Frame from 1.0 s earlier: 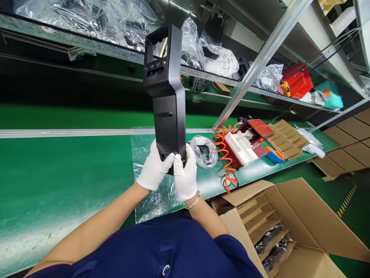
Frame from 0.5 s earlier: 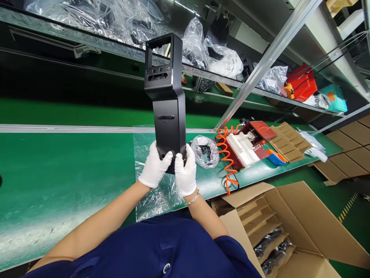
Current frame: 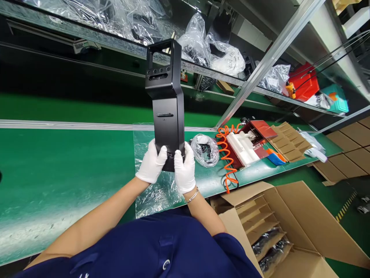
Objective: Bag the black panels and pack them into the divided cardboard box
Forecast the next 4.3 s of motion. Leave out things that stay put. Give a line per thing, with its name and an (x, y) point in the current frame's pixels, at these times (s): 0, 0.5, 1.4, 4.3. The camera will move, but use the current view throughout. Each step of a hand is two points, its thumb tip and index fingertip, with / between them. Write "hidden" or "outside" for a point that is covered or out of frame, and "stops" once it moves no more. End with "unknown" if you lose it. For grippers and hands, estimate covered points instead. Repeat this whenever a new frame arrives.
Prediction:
black plastic panel: (166, 108) (146, 116) (152, 137) hidden
left hand: (167, 146)/(161, 140) (131, 123)/(149, 130) (138, 136)/(153, 143) unknown
right hand: (178, 152)/(184, 143) (161, 168)/(162, 157) (153, 171)/(160, 178) (182, 170)/(177, 171)

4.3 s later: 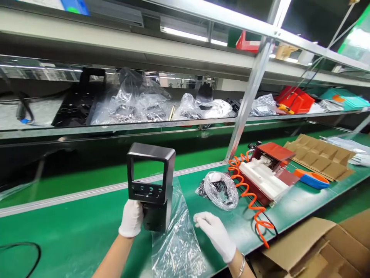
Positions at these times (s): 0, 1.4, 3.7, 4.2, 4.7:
black plastic panel: hidden (197, 205) (225, 201) (250, 210) (228, 214)
clear plastic bag: (175, 236) (175, 236) (175, 236) (150, 197) (145, 194)

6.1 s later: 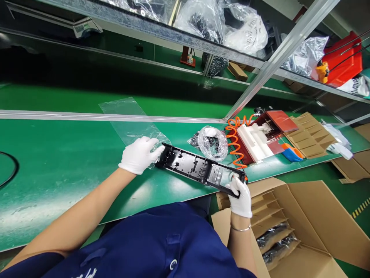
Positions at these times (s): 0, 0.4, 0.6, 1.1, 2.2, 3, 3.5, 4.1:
black plastic panel: (201, 168) (200, 171) (203, 172) (204, 172) (201, 177) (201, 170) (202, 169) (206, 166)
clear plastic bag: (133, 125) (134, 127) (133, 129) (134, 129) (137, 129) (140, 131) (144, 129) (150, 129)
left hand: (162, 149)/(155, 146) (159, 151)/(157, 154) (163, 158)/(158, 160) (163, 156)/(157, 161) (160, 148)/(156, 152) (167, 157)/(162, 163) (170, 152)/(166, 158) (172, 152)/(168, 156)
right hand: (236, 179)/(235, 180) (235, 179)/(237, 185) (240, 178)/(238, 181) (241, 180)/(241, 184) (240, 183)/(240, 184) (234, 180)/(232, 179) (230, 185)/(231, 184) (235, 188)/(235, 188)

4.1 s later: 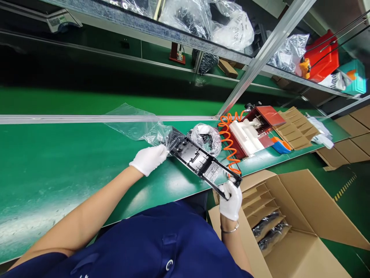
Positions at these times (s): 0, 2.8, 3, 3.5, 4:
black plastic panel: (201, 162) (161, 156) (161, 156) (153, 155) (150, 153)
clear plastic bag: (140, 127) (159, 156) (160, 157) (152, 156) (147, 154)
left hand: (165, 150)/(162, 155) (193, 198)/(196, 197) (177, 187)/(178, 193) (154, 157)/(154, 148) (156, 163)/(158, 156)
right hand: (229, 181)/(229, 181) (199, 159)/(199, 157) (191, 163)/(191, 165) (193, 172)/(190, 167) (194, 178)/(193, 170)

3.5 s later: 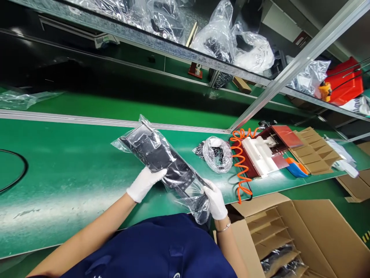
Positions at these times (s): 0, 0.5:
left hand: (168, 167)/(168, 158) (171, 175)/(172, 167)
right hand: (203, 187)/(200, 180) (204, 194)/(202, 185)

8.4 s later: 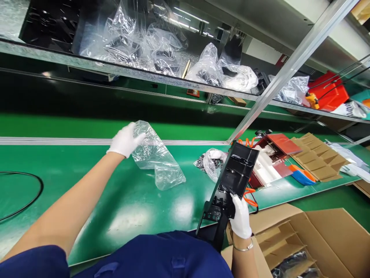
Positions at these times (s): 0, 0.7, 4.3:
black plastic panel: (230, 192) (177, 184) (182, 191)
clear plastic bag: (156, 157) (145, 147) (145, 147)
left hand: (148, 135)/(141, 130) (161, 144)/(162, 139) unknown
right hand: (230, 201)/(225, 192) (196, 212)/(194, 190) (251, 203)/(236, 204)

